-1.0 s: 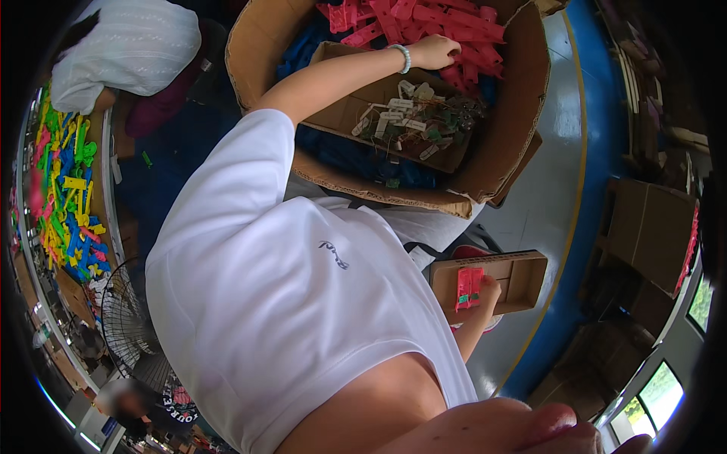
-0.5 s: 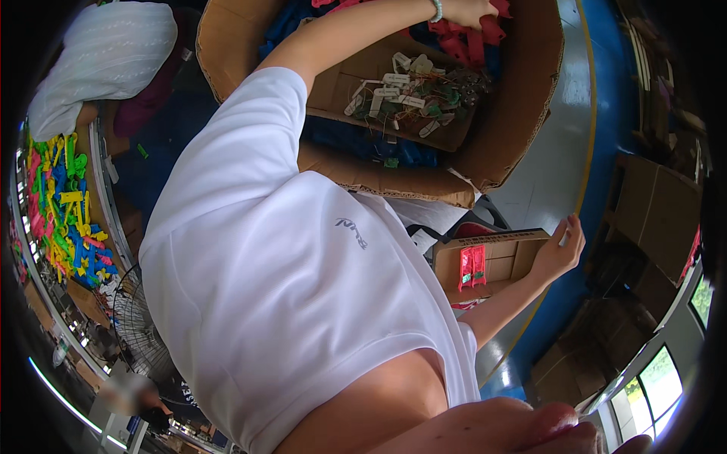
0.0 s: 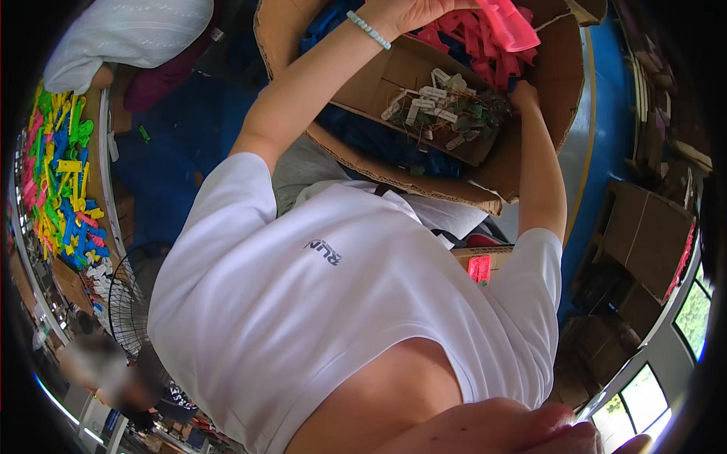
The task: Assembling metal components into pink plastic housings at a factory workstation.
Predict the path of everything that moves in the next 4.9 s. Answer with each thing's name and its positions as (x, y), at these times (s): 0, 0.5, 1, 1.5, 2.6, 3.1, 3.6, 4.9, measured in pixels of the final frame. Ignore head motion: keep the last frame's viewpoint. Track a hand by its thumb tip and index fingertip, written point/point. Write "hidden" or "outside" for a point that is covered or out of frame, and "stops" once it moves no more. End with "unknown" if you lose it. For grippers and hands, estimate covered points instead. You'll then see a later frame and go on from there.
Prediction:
pink plastic housing: (507, 23) (391, 91) (406, 96) (407, 111) (408, 82) (424, 78) (416, 85) (421, 106)
small green circuit board with wires: hidden (500, 96) (512, 70) (472, 147) (456, 106) (419, 100) (418, 105) (431, 114)
left hand: outside (382, 48)/(413, 54) (389, 64)/(425, 65) (378, 79)/(438, 80) (414, 98)/(424, 88) (405, 71)/(411, 39) (399, 89)/(403, 59) (399, 117)/(404, 74)
right hand: (507, 89)/(514, 88) (504, 81)/(508, 75) (520, 78)/(520, 62) (473, 146)/(474, 112) (473, 119)/(476, 106) (435, 102)/(441, 89) (431, 106)/(440, 89) (455, 121)/(468, 100)

